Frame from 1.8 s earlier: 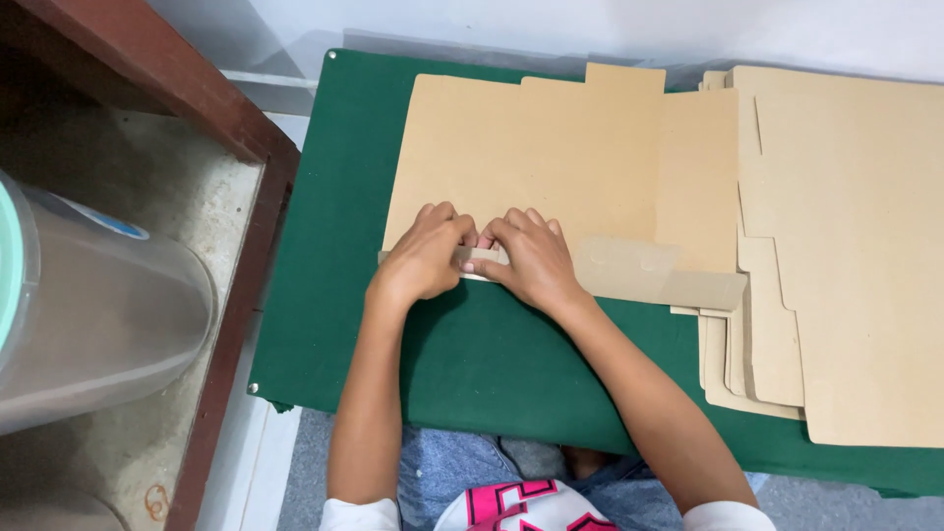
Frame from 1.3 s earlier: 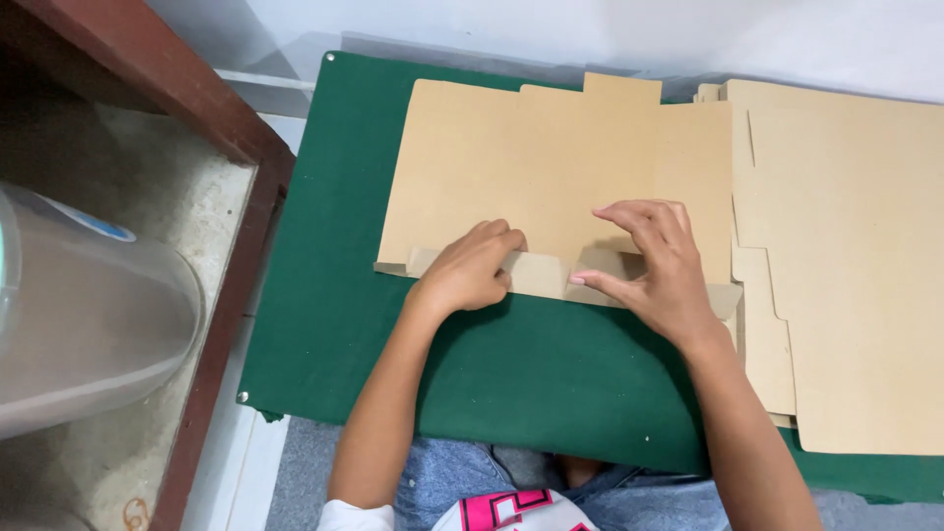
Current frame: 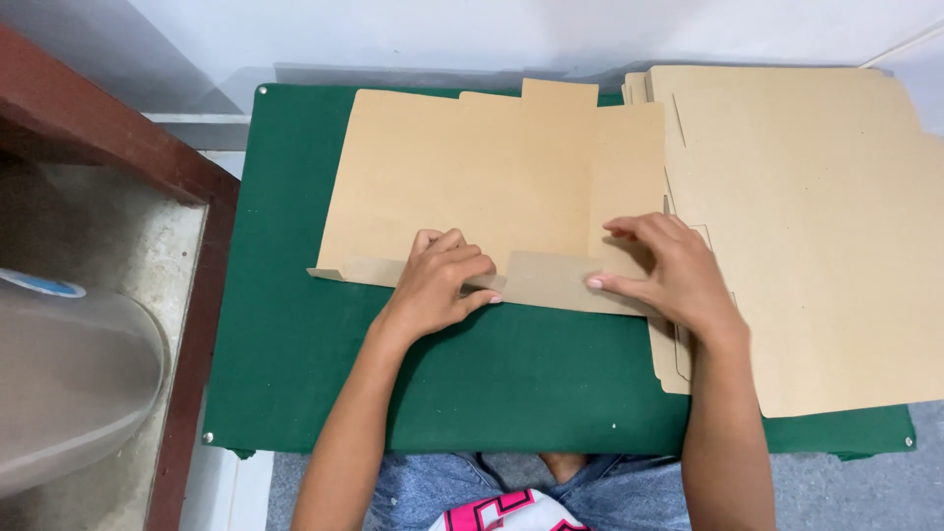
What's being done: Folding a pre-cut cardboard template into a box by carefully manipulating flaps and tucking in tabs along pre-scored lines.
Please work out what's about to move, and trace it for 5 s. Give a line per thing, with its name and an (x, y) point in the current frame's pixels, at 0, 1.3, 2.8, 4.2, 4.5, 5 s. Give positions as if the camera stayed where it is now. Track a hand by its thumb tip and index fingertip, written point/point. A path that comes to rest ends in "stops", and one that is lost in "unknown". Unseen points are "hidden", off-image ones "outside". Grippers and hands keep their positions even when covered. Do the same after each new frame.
pre-cut cardboard box template: (494, 192) (476, 201) (443, 228) (483, 225) (490, 219) (495, 220)
left hand: (493, 298)/(489, 279) (564, 302)/(573, 262) (495, 381)/(489, 401) (521, 372)/(509, 309) (518, 387)/(510, 309) (521, 356)/(518, 315)
right hand: (594, 284)/(606, 230) (633, 245)/(649, 237) (631, 272)/(605, 249) (518, 372)/(510, 314) (511, 381)/(512, 317) (512, 387)/(514, 322)

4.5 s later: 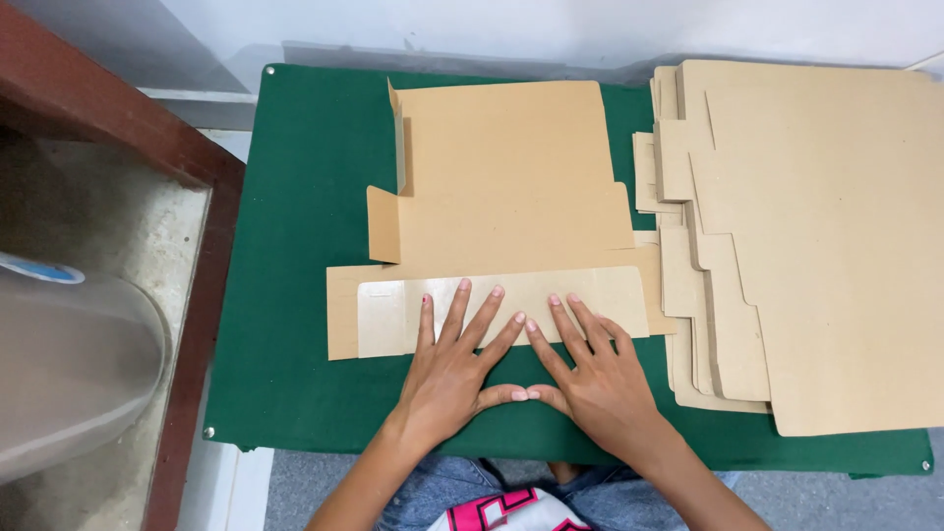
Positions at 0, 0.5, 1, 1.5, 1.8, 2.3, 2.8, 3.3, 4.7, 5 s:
pre-cut cardboard box template: (507, 220) (513, 221) (522, 218) (522, 212) (521, 206) (512, 206) (515, 207) (509, 211) (476, 222) (468, 223)
left hand: (528, 395)/(525, 316) (533, 364)/(532, 322) (539, 398)/(540, 333) (511, 346)/(526, 269) (507, 339)/(522, 288) (539, 314)/(535, 270) (538, 319)/(537, 275) (554, 361)/(543, 376) (455, 379)/(465, 367) (446, 401)/(454, 382)
right hand: (521, 389)/(526, 324) (522, 394)/(527, 329) (540, 403)/(536, 342) (568, 352)/(579, 270) (580, 330)/(594, 289) (592, 335)/(590, 279) (593, 339)/(605, 272) (633, 328)/(631, 264) (587, 258)/(619, 201) (620, 219)/(627, 204)

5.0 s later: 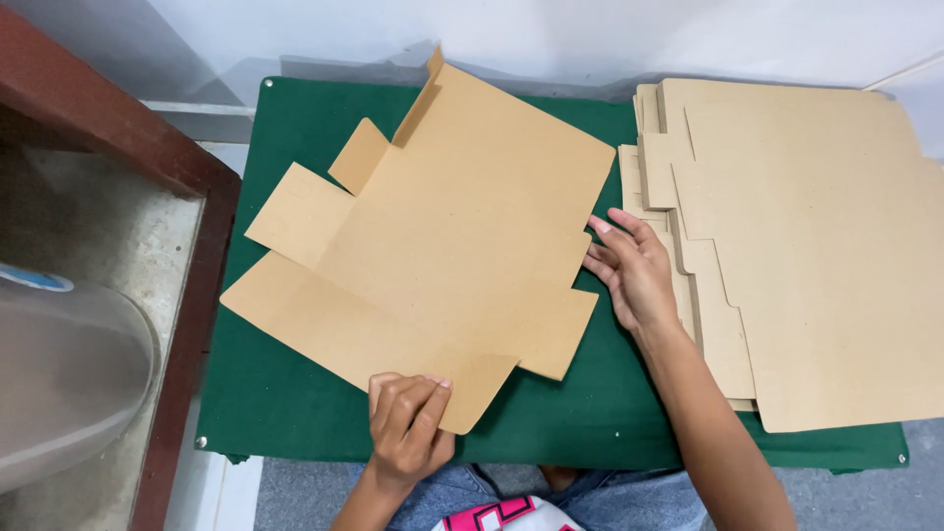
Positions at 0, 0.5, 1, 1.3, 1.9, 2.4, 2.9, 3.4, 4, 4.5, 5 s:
pre-cut cardboard box template: (460, 230) (517, 216) (546, 210) (548, 209) (547, 212) stops
left hand: (441, 403)/(448, 384) (444, 357)/(467, 356) (399, 313)/(433, 294) (411, 273)/(433, 266) (422, 280)/(428, 278) (439, 306)/(432, 297) (416, 302)/(413, 298) (419, 311)/(415, 295) (407, 320)/(400, 301) (400, 320)/(390, 293) (409, 308)/(391, 302)
right hand: (605, 225)/(611, 212) (638, 263)/(645, 231) (633, 341)/(638, 309) (556, 323)/(546, 305) (456, 375)/(454, 316) (458, 303)/(460, 299) (446, 306)/(459, 283) (448, 306)/(455, 276) (455, 315)/(458, 281) (449, 316)/(448, 264) (448, 305)/(436, 294)

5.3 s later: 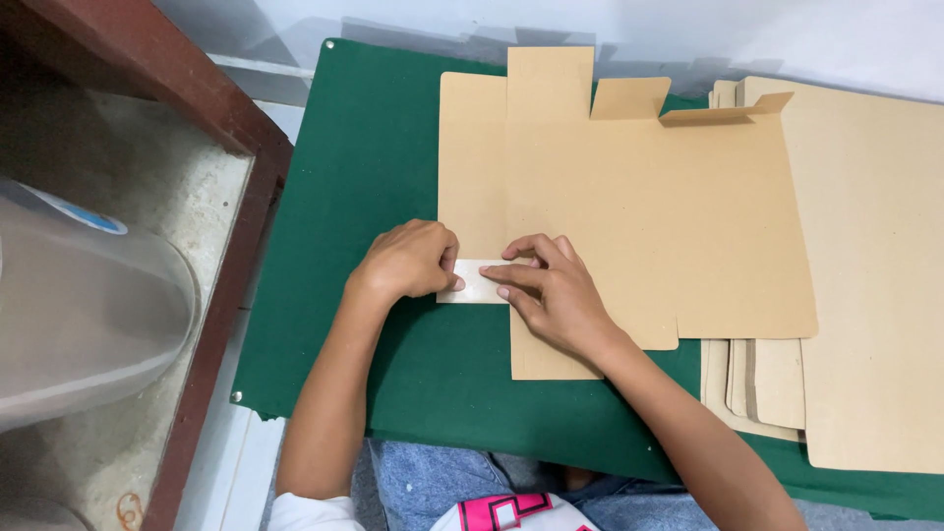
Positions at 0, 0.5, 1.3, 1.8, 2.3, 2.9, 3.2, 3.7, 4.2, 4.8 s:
left hand: (449, 286)/(442, 279) (481, 289)/(467, 283) (505, 302)/(496, 273) (478, 287)/(468, 274) (478, 290)/(482, 253) (506, 275)/(510, 271) (515, 274)/(507, 271) (531, 307)/(509, 289) (519, 297)/(526, 251) (522, 297)/(540, 229)
right hand: (500, 289)/(486, 273) (510, 291)/(495, 274) (542, 288)/(538, 268) (509, 290)/(520, 263) (509, 299)/(514, 267) (568, 397)/(551, 333) (571, 380)/(559, 332) (576, 270)/(564, 252) (583, 306)/(577, 273) (579, 293)/(575, 239)

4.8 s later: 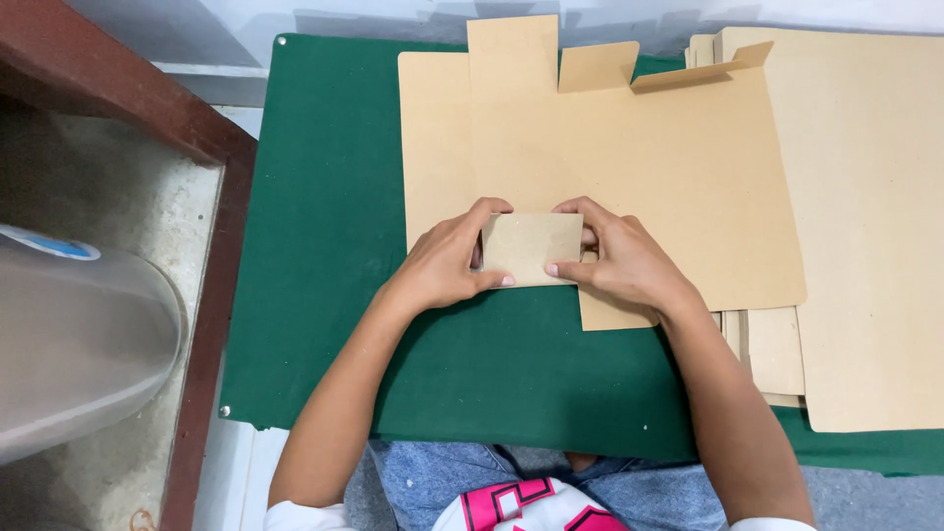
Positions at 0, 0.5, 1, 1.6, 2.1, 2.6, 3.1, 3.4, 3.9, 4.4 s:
left hand: (499, 285)/(511, 212) (501, 285)/(509, 216) (514, 282)/(510, 216) (497, 281)/(514, 216) (495, 282)/(511, 215) (488, 284)/(511, 216) (501, 287)/(525, 215) (528, 280)/(523, 220) (523, 278)/(519, 220) (513, 279)/(517, 223)
right hand: (557, 276)/(549, 219) (542, 281)/(528, 236) (546, 281)/(548, 253) (554, 281)/(558, 258) (556, 281)/(560, 265) (559, 280)/(558, 274) (559, 282)/(562, 263) (557, 277)/(560, 253) (552, 278)/(558, 249) (562, 286)/(558, 262)

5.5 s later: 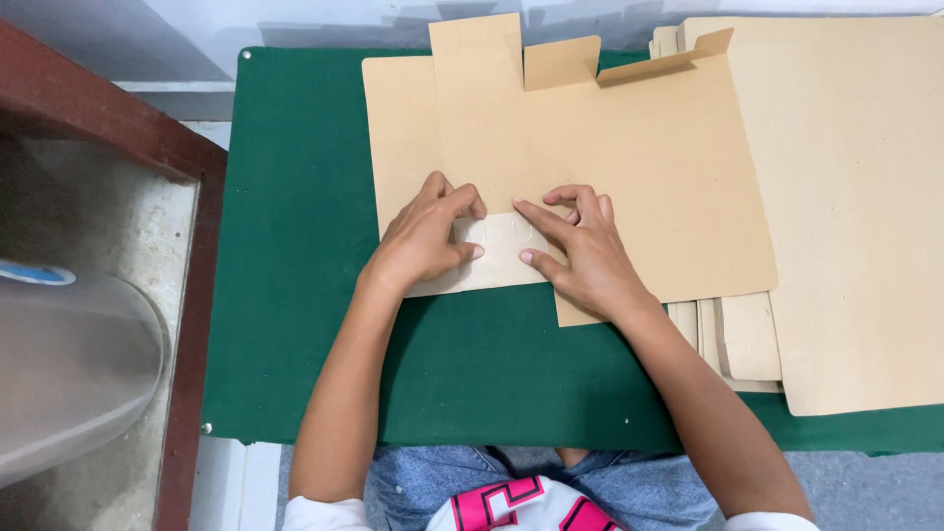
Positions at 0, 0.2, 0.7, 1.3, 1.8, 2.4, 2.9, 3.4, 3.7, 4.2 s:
pre-cut cardboard box template: (553, 178) (554, 177) (554, 179) (551, 174) (554, 177) (554, 175) (553, 162) stops
left hand: (473, 255)/(480, 222) (481, 251)/(487, 238) (527, 288)/(526, 258) (526, 282)/(525, 251) (563, 325)/(561, 285) (568, 323)/(568, 281) (563, 285)/(552, 267) (538, 310)/(532, 258) (536, 286)/(530, 249) (533, 255)/(531, 255)
right hand: (524, 257)/(520, 206) (524, 256)/(518, 231) (550, 272)/(546, 262) (599, 340)/(576, 264) (588, 326)/(589, 276) (590, 306)/(594, 269) (591, 317)/(587, 269) (609, 297)/(584, 262) (589, 286)/(579, 266) (588, 272)/(580, 258)

